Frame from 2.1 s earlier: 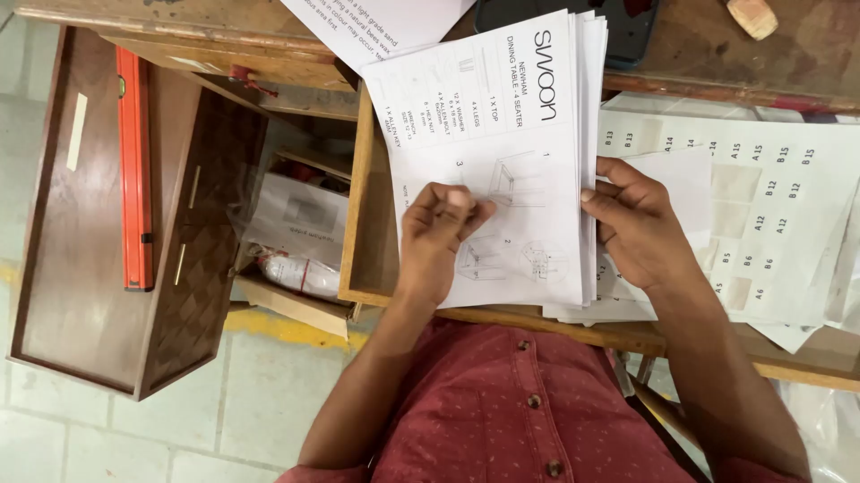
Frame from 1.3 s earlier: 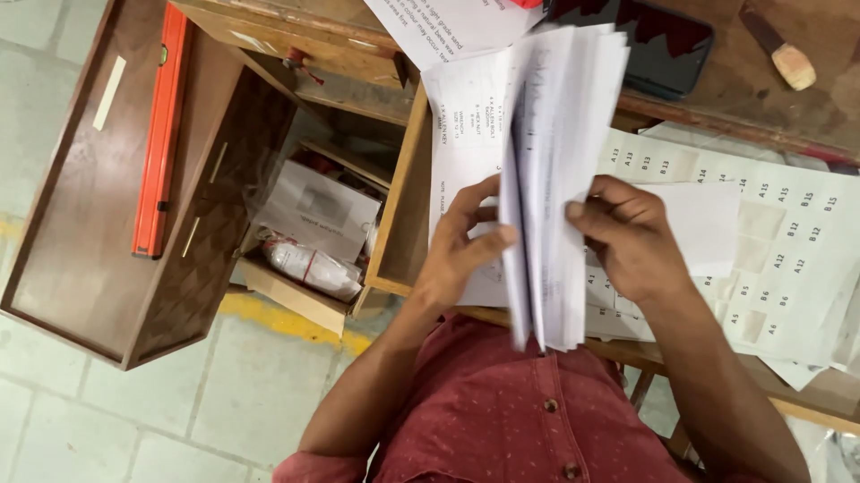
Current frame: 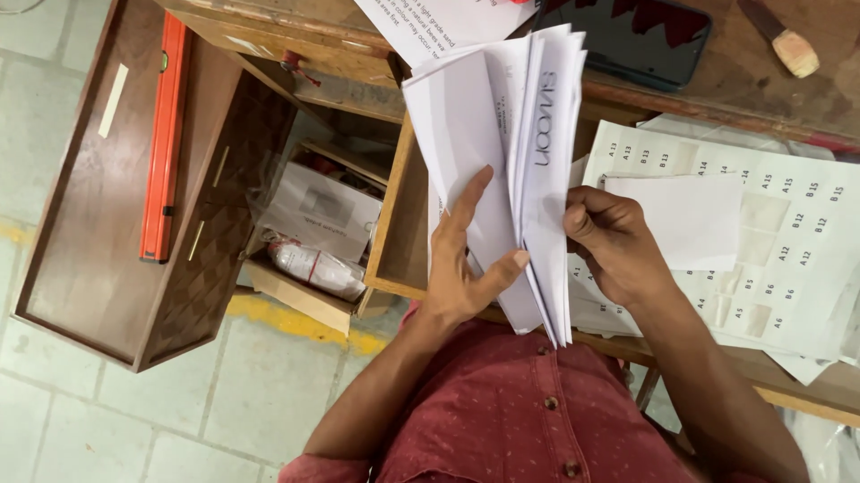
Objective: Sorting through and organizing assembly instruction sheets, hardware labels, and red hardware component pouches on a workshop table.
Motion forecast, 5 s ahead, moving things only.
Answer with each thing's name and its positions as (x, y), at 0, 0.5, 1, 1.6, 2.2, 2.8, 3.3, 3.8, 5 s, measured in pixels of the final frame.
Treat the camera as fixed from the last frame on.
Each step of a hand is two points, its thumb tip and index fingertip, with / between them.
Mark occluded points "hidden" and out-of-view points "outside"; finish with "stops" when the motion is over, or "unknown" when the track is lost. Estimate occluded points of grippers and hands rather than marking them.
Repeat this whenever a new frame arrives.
stack of Swoon instruction sheets: (504, 181) (514, 177) (513, 177) (507, 178) (471, 192) (513, 178) (524, 164) (579, 214) (508, 125)
left hand: (526, 255)/(484, 171) (488, 265)/(477, 180) (467, 268)/(465, 187) (470, 271)/(466, 187) (505, 236)/(478, 176) (470, 224)/(479, 204) (512, 243)/(453, 173) (479, 241)/(399, 164) (528, 262)/(531, 219)
right hand: (574, 209)/(548, 212) (548, 219)/(564, 170) (634, 173)/(609, 170) (624, 186)/(600, 198) (507, 255)/(514, 201) (613, 191)/(586, 175) (619, 199)/(594, 172) (660, 242)/(648, 197) (590, 156)/(614, 106)

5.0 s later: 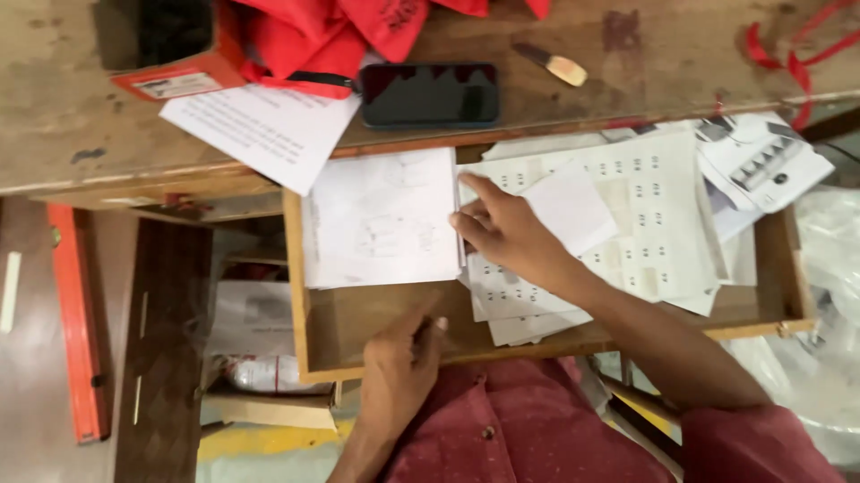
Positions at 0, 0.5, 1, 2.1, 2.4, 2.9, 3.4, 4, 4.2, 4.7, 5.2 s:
small blank white paper: (567, 211) (572, 217) (608, 230) (559, 233) (538, 245) (453, 201) (416, 210) (416, 210) (416, 210) (421, 217) (405, 231)
partly used A/B label sheet: (621, 235) (611, 262) (598, 280) (368, 221) (376, 240) (366, 232) (381, 262) stops
mostly used E label sheet: hidden hidden hidden (608, 252) (608, 252) (608, 252) (587, 253) (603, 264) (606, 265) (642, 254) (584, 295)
left hand: (435, 321)/(426, 285) (520, 298)/(492, 252) (541, 296)/(501, 262) (380, 261)/(353, 247) (383, 288)/(351, 269) (405, 264)/(377, 240) (493, 338)/(483, 298) (505, 329)/(502, 298) (416, 260)/(436, 219) (422, 236)/(406, 169) (402, 240)/(385, 189)
right hand: (454, 222)/(461, 180) (599, 242)/(648, 180) (644, 241)/(630, 225) (599, 244)/(582, 243) (581, 254)/(564, 249) (502, 230)/(483, 208) (590, 232)/(600, 165) (626, 220)/(650, 199) (692, 224)/(700, 206) (700, 233)/(696, 223) (626, 257)/(619, 240)

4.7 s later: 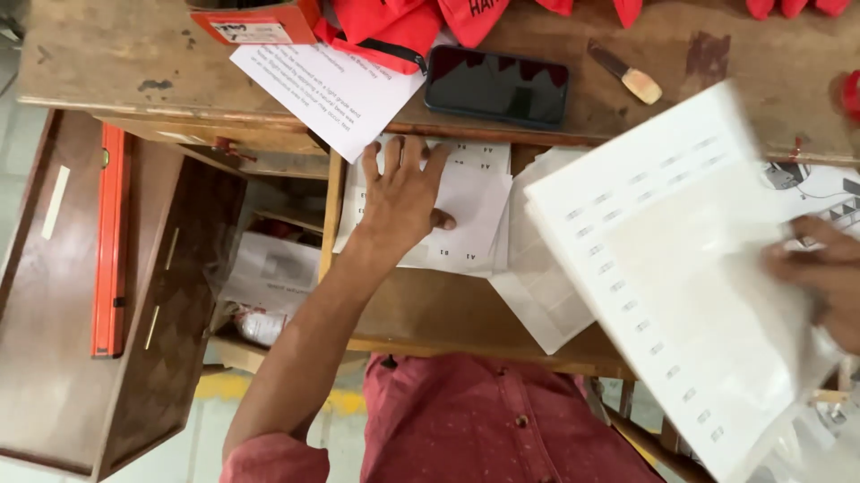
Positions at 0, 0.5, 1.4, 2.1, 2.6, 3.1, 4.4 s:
small blank white paper: (454, 204) (438, 217) (204, 337) (356, 310) (352, 317) (369, 304) (397, 298)
mostly used E label sheet: (679, 275) (610, 311) (390, 207) (393, 193) stops
nearly empty label backing sheet: (537, 275) (537, 275) (537, 275) (584, 232) (618, 253) hidden (509, 260)
left hand: (449, 222)/(444, 150) (429, 224)/(420, 168) (248, 319)/(224, 281) (345, 305)/(329, 273) (351, 308)/(337, 270) (371, 298)/(368, 266) (401, 362)/(413, 361)
right hand: (747, 262)/(744, 250) (662, 276)/(656, 256) (484, 226)/(491, 202) (708, 200)/(739, 184) (766, 230)/(773, 207) unknown

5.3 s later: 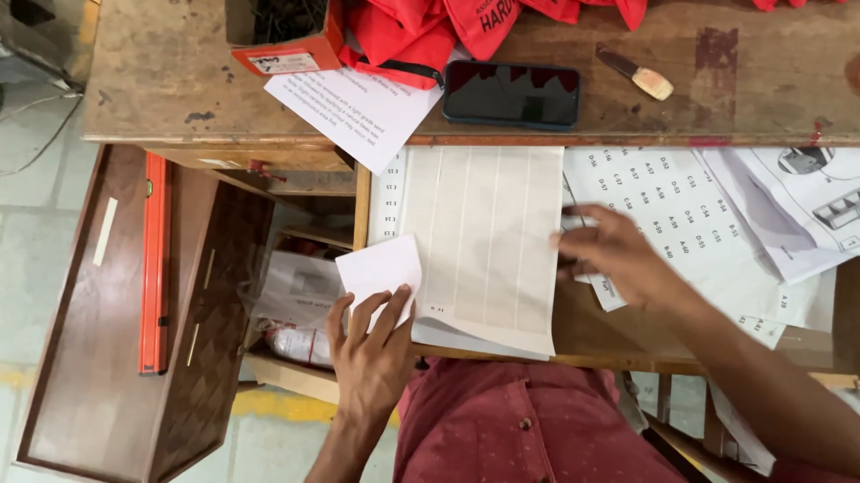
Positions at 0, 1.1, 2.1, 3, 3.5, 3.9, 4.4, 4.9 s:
small blank white paper: (380, 279) (379, 279) (382, 285) (386, 281) (381, 284) (377, 284) (374, 283) (341, 299)
nearly empty label backing sheet: (481, 248) (429, 223) (429, 223) (429, 223) (429, 223) (429, 223) (429, 223) hidden
label sheet numbered 46 to 60: (665, 221) (682, 197) (619, 243) (624, 214) (580, 211) (596, 204) (563, 206) (437, 214)
label sheet numbered 91 to 105: hidden (550, 196) (550, 196) (550, 196) (550, 196) (550, 196) (514, 194) (371, 210)
left hand: (402, 333)/(408, 319) (411, 327)/(403, 304) (419, 332)/(410, 306) (424, 329)/(415, 303) (421, 330)/(411, 304) (420, 332)/(409, 305) (417, 332)/(406, 305) (397, 330)/(385, 305)
right hand: (557, 231)/(564, 208) (605, 270)/(628, 227) (569, 290)/(570, 226) (611, 282)/(588, 234) (546, 269)/(556, 227) (588, 248)/(579, 207) (622, 293)/(613, 226) (452, 284)/(424, 257)

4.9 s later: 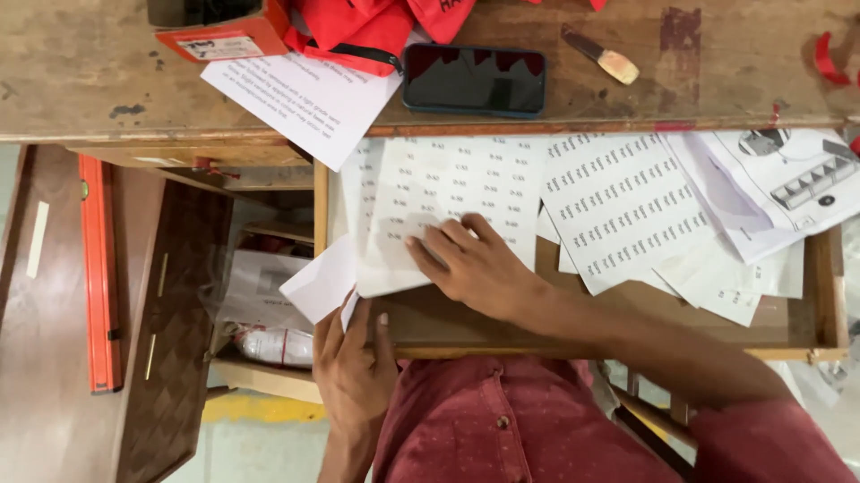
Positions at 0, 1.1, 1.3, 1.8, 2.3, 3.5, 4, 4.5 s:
small blank white paper: (322, 284) (350, 296) (355, 298) hidden hidden hidden hidden (376, 310)
label sheet numbered 46 to 60: (454, 201) (479, 242) (477, 240) (499, 246) (498, 211) (434, 254) (450, 248) (473, 230)
label sheet numbered 91 to 105: (360, 188) (382, 257) (377, 254) (394, 253) (433, 306) (419, 385) (446, 355) hidden
left hand: (383, 320)/(371, 292) (370, 299)/(388, 295) (394, 299)/(393, 293) (401, 288)/(415, 277) (406, 289)/(421, 282) (380, 284)/(402, 280) (391, 257)/(406, 247) (348, 280)/(357, 270)
right hand: (443, 271)/(415, 241) (511, 343)/(457, 314) (529, 352)/(501, 274) (504, 361)/(491, 255) (500, 319)/(485, 293) (495, 329)/(472, 307) (504, 338)/(475, 299) (476, 281)/(451, 250)

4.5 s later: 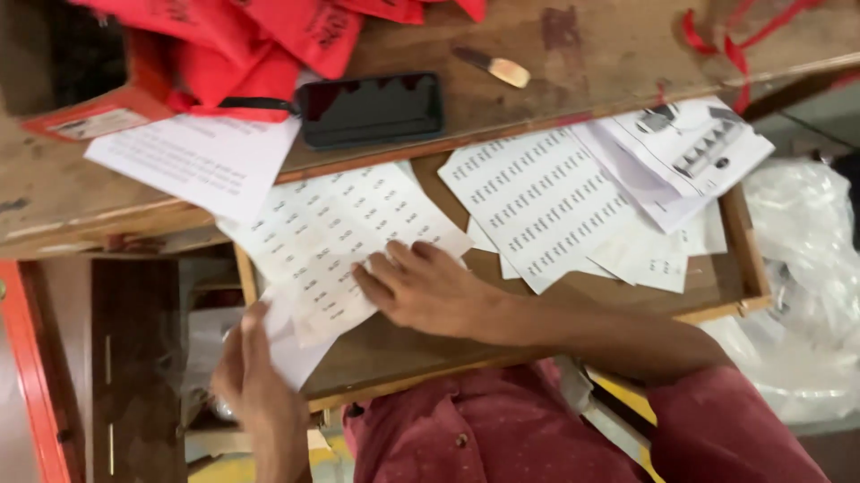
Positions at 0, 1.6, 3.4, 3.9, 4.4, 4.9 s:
small blank white paper: (296, 342) (319, 336) hidden hidden hidden hidden
label sheet numbered 46 to 60: (343, 241) (380, 196) stops
shelf diagram instruction booklet: (683, 150) (629, 153) hidden (354, 317) (357, 303) (340, 309)
Spare Part label sheets: (537, 201) (537, 201) (549, 193) (549, 227) (642, 233) (546, 178)
left hand: (256, 318)/(270, 306) (288, 355)/(276, 334) unknown
right hand: (392, 290)/(360, 265) (640, 177)/(649, 159) (641, 270)/(650, 244) (637, 309)/(647, 302) (718, 318)/(736, 289) (621, 257)/(648, 226)

